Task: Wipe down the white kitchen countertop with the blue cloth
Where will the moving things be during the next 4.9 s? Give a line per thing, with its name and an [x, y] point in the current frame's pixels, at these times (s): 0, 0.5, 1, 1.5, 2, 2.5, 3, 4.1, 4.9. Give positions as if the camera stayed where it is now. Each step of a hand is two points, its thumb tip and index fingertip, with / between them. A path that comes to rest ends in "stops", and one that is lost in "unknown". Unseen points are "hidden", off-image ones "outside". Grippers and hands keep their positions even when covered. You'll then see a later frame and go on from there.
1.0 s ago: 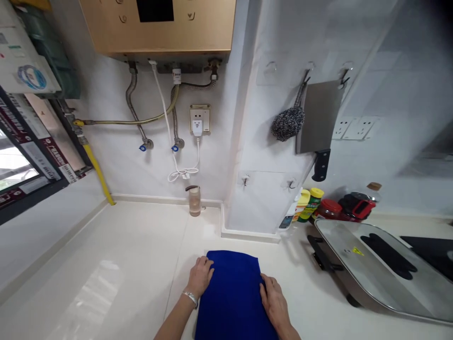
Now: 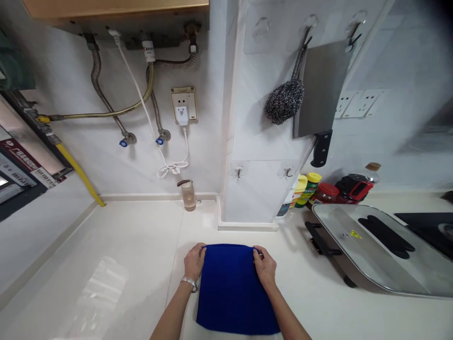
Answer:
blue cloth: [233, 286] [234, 287] [233, 288] [233, 288] [232, 302] [230, 280] [228, 280] [271, 289] [266, 299]
left hand: [204, 250]/[205, 248] [197, 263]/[198, 255] [198, 325]/[205, 318] [196, 330]/[201, 327] [194, 336]/[196, 338] [197, 262]/[199, 263] [206, 270]/[204, 263] [180, 283]/[185, 280] [182, 286]/[186, 283]
right hand: [256, 251]/[253, 249] [272, 291]/[270, 277] [277, 337]/[267, 319] outside/[271, 329] outside/[277, 335] [259, 264]/[257, 260] [251, 273]/[256, 270] [252, 300]/[247, 285] [265, 280]/[269, 290]

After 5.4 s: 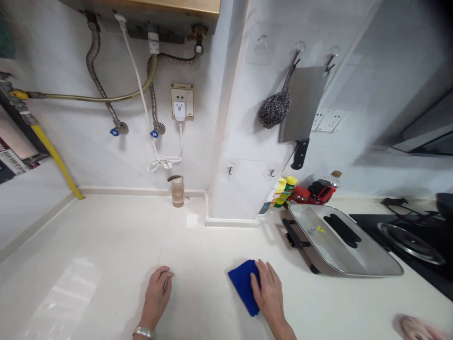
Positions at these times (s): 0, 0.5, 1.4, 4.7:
blue cloth: [247, 285] [265, 272] [257, 240] [171, 235]
left hand: [168, 278]/[172, 276] [168, 279]/[172, 277] [169, 277]/[167, 262] [181, 233]/[181, 222]
right hand: [253, 276]/[254, 264] [255, 271]/[259, 258] [249, 237]/[255, 230] [260, 301]/[251, 284]

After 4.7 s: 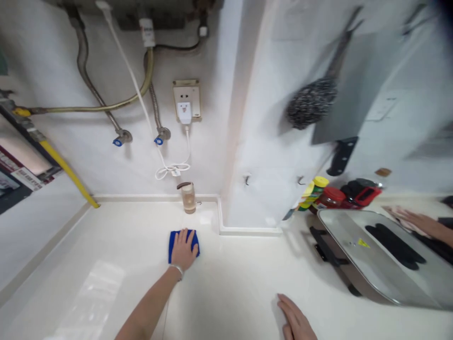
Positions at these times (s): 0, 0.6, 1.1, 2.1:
blue cloth: [184, 246] outside outside outside
left hand: [194, 244]/[193, 231] outside/[252, 339] outside outside
right hand: [286, 325]/[275, 304] [290, 328]/[282, 309] outside/[297, 338] outside/[314, 337]

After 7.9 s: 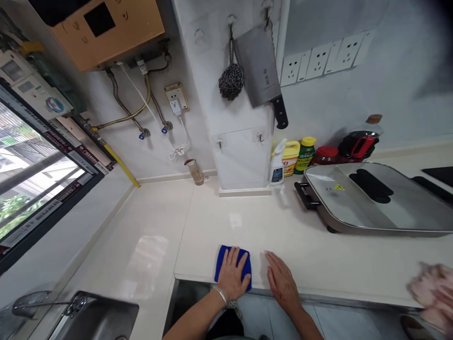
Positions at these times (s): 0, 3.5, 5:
blue cloth: [234, 267] [229, 230] [291, 243]
left hand: [249, 278]/[247, 254] [239, 233]/[240, 220] [220, 209]/[216, 201]
right hand: [269, 271]/[266, 254] [271, 261]/[270, 253] [275, 236]/[282, 225]

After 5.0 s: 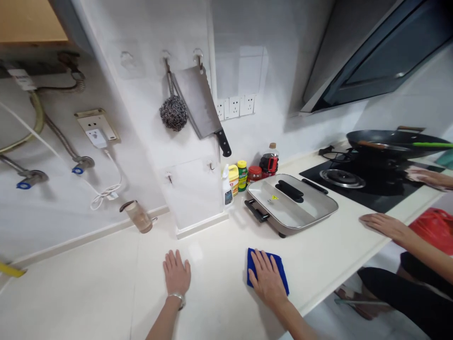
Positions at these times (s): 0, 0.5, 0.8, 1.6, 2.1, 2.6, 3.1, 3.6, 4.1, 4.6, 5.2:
blue cloth: [267, 270] [249, 230] [243, 217] [243, 221] [244, 230] [242, 219] [240, 219] [265, 244] [313, 270] [248, 279] [296, 270]
right hand: [251, 270]/[252, 252] [239, 229]/[241, 218] [236, 215]/[238, 205] [236, 223]/[233, 212] [239, 227]/[241, 219] [238, 219]/[238, 211] [236, 218]/[237, 210] [262, 245]/[260, 233] [312, 271]/[311, 255] [240, 284]/[242, 264] [289, 274]/[288, 256]

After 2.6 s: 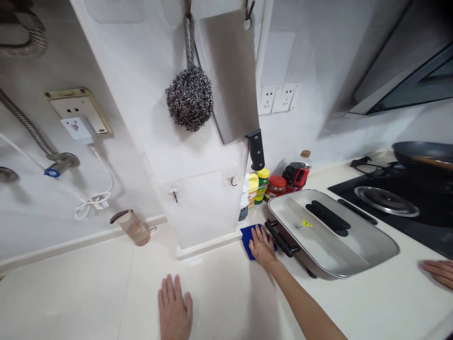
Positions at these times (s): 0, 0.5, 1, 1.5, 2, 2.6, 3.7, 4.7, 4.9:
blue cloth: [258, 241] [256, 240] [289, 283] [360, 334] [269, 339] [338, 335] [380, 316] outside outside
left hand: [185, 297]/[177, 277] [185, 297]/[177, 278] [186, 296]/[177, 279] [186, 296]/[177, 279] [187, 295]/[177, 278] [188, 295]/[178, 277] [189, 296]/[179, 277] outside outside
right hand: [253, 241]/[252, 229] [251, 240]/[251, 228] [286, 285]/[282, 265] [360, 338]/[354, 309] outside/[261, 312] [328, 339]/[324, 309] [359, 307]/[369, 291] outside outside/[333, 325]

